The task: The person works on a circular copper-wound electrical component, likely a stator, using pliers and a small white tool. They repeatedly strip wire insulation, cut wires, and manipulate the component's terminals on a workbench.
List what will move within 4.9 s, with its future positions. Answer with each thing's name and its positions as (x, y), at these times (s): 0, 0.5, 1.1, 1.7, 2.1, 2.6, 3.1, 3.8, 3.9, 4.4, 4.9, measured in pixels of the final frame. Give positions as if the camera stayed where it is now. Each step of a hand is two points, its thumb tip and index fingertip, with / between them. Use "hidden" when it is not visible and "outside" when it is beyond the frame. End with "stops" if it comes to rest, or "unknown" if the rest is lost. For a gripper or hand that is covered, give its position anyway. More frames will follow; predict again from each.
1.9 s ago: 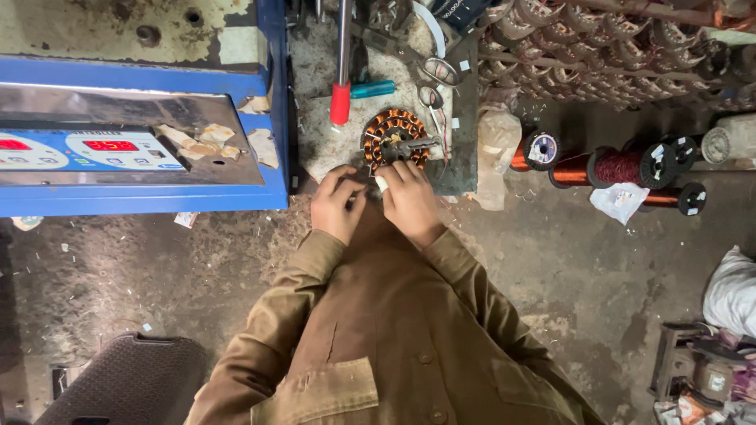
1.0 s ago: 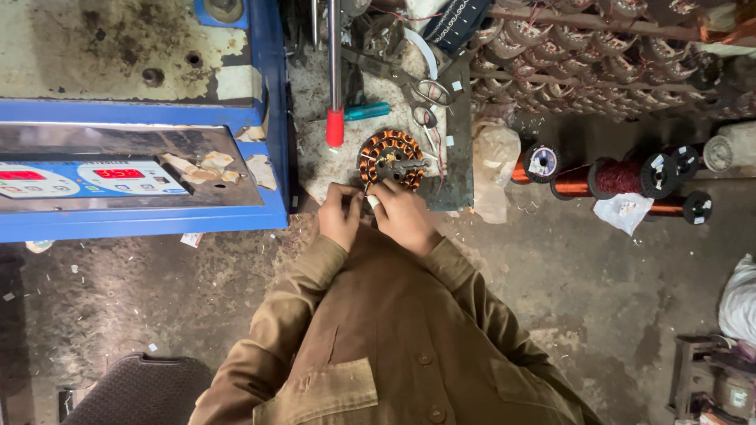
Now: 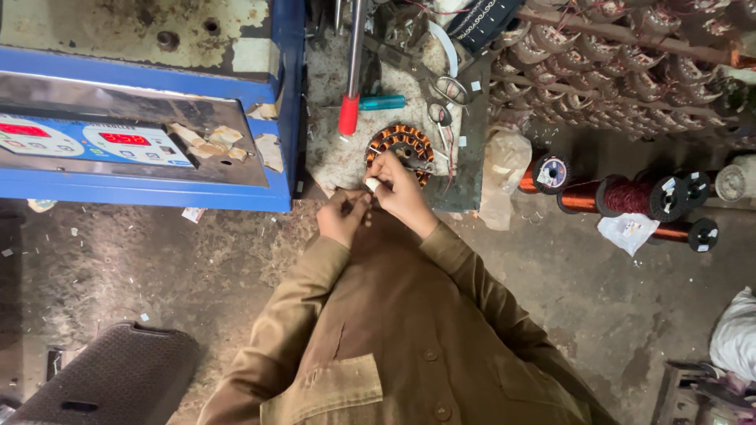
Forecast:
left hand: (366, 198)/(366, 196) (357, 195)/(357, 186) (362, 190)/(362, 183) (350, 171)/(346, 166) (357, 167)/(353, 162) (364, 202)/(356, 200) (365, 190)/(358, 181) (355, 201)/(348, 194) (355, 187)/(348, 178) (377, 211)/(372, 204) (363, 182)/(356, 176)
right hand: (372, 182)/(375, 172) (372, 183)/(377, 174) (376, 184)/(376, 173) (372, 180)/(377, 169) (375, 180)/(380, 169) (380, 189)/(381, 175) (380, 189)/(375, 176) (378, 190)/(383, 174) (382, 192)/(382, 174) (382, 185)/(390, 168) (386, 195)/(396, 176)

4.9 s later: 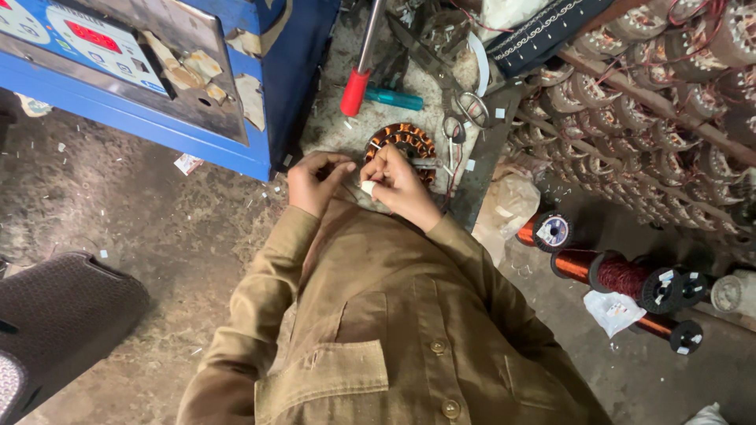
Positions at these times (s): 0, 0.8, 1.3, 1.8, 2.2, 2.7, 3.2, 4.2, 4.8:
left hand: (349, 167)/(344, 160) (358, 176)/(358, 164) (353, 173)/(352, 163) (354, 179)/(352, 168) (355, 183)/(348, 181) (361, 203)/(365, 194) (358, 181)/(358, 174) (363, 198)/(361, 190) (363, 197)/(358, 183)

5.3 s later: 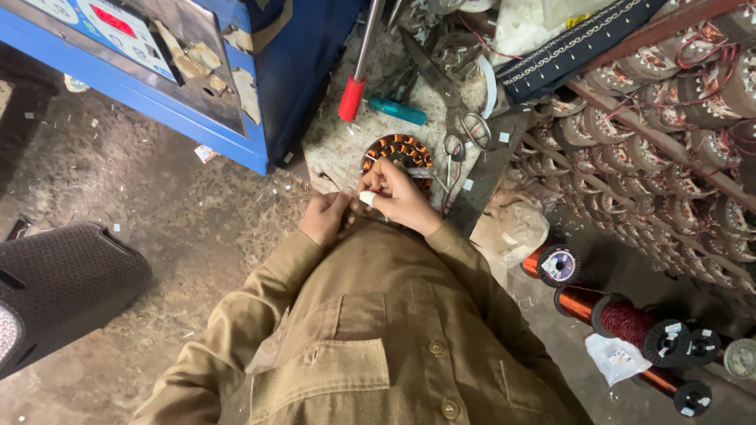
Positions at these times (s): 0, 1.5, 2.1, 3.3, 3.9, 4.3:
large metal scissors: (452, 105) (457, 98) (470, 101) (388, 229) (377, 224) (411, 223)
left hand: (348, 191)/(356, 210) (350, 203)/(349, 194) (351, 201)/(349, 192) (346, 204)/(351, 203) (346, 204)/(350, 203) (319, 194)/(324, 198)
right hand: (366, 197)/(378, 185) (460, 137)/(472, 115) (480, 133)/(502, 132) (402, 274)/(418, 264) (383, 261)/(409, 256) (412, 262)/(422, 256)

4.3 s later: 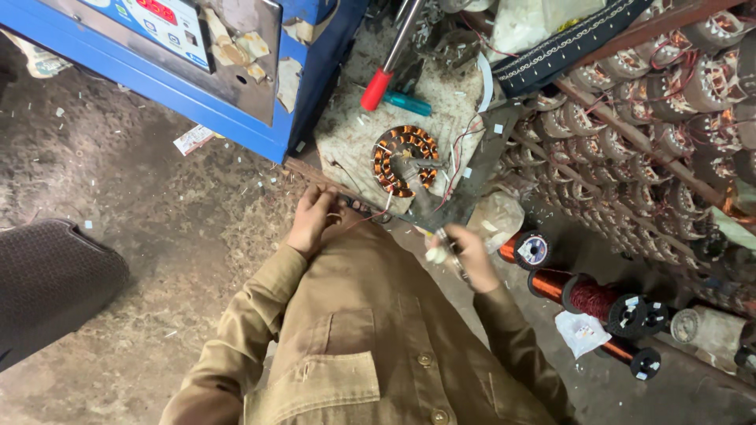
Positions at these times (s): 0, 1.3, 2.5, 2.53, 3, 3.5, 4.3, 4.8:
copper-wound stator: (405, 162) (405, 162) (395, 152) stops
large metal scissors: (430, 214) (449, 92) stops
red lead wire with white sleeved joint: (389, 202) (383, 193) (384, 190) (384, 190) (378, 184) (381, 178) (370, 171) (375, 180)
left hand: (331, 189)/(335, 193) (366, 176)/(358, 178) (362, 174)/(369, 169) (362, 173)/(369, 169) (362, 173)/(369, 171) (361, 170)/(370, 165) (361, 157)/(356, 123) (358, 162)/(357, 137)
right hand: (428, 250)/(434, 245) (380, 200)/(396, 194) (392, 205)/(392, 188) (390, 204)/(391, 188) (382, 193)/(385, 183) (384, 190)/(386, 183) (382, 182)/(386, 175) (395, 229)/(391, 209)

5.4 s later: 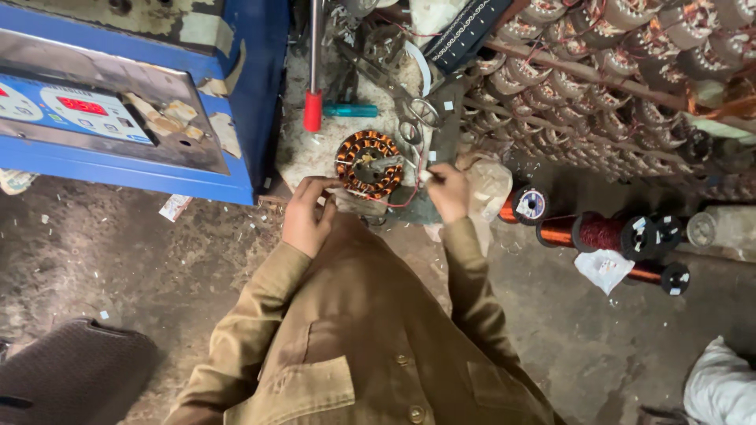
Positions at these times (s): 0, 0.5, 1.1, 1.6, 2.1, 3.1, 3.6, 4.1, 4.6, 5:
red lead wire: (423, 159) (411, 163) (421, 162) (431, 170) (467, 176) (477, 208) (473, 207) (467, 201) stops
white insulation sleeve: (415, 153) (415, 153) (415, 162) (416, 168) (419, 187) (442, 185) (440, 185) (438, 183) (440, 179) (422, 172)
left hand: (331, 202)/(339, 183) (385, 202)/(391, 184) (405, 163)/(404, 156) (414, 173)/(413, 163) (422, 176)/(421, 171) (451, 195)/(439, 176) (450, 196)/(437, 175) (447, 193)/(434, 172) (453, 192)/(436, 168) (435, 185)/(421, 160)
right hand: (427, 179)/(428, 170) (414, 174)/(420, 169) (413, 169)/(419, 167) (438, 170)/(432, 170) (476, 191)/(464, 183) (473, 217)/(480, 218) (471, 216)/(476, 215) (465, 212)/(472, 214) (466, 207)/(472, 209) (473, 204)/(470, 185)

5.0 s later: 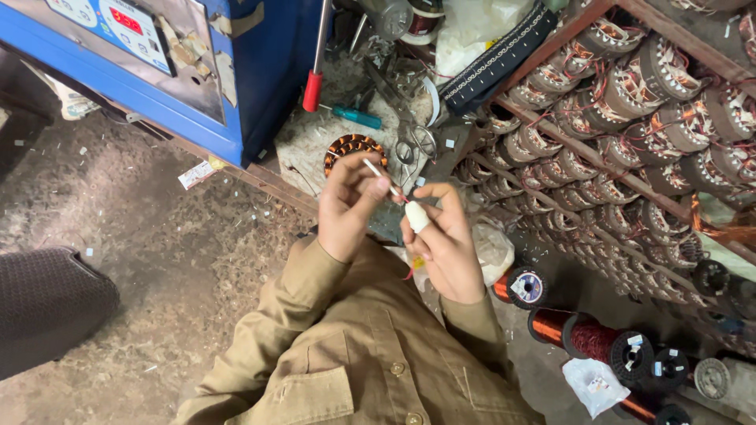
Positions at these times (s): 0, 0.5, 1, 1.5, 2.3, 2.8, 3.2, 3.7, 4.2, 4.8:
red lead wire: (408, 203) (414, 202) (443, 365) outside (275, 229) (382, 250) (435, 244) (393, 232) (391, 233) (387, 224)
white insulation sleeve: (379, 175) (402, 183) hidden hidden hidden (395, 212) hidden hidden hidden hidden
left hand: (383, 186)/(377, 160) (405, 196)/(395, 168) (546, 316)/(505, 304) (303, 377)/(338, 388) (309, 396)/(286, 409) (398, 185)/(404, 178) (363, 168)/(361, 163) (363, 204)/(365, 181) (361, 193)/(361, 186) (363, 198)/(366, 185)
right hand: (413, 215)/(416, 196) (449, 169)/(414, 162) (491, 403)/(477, 341) outside/(424, 383) (445, 292)/(410, 261) (418, 196)/(401, 183) (437, 218)/(433, 216) (398, 219)/(395, 213) (393, 219)/(390, 215) (390, 214)/(388, 211)

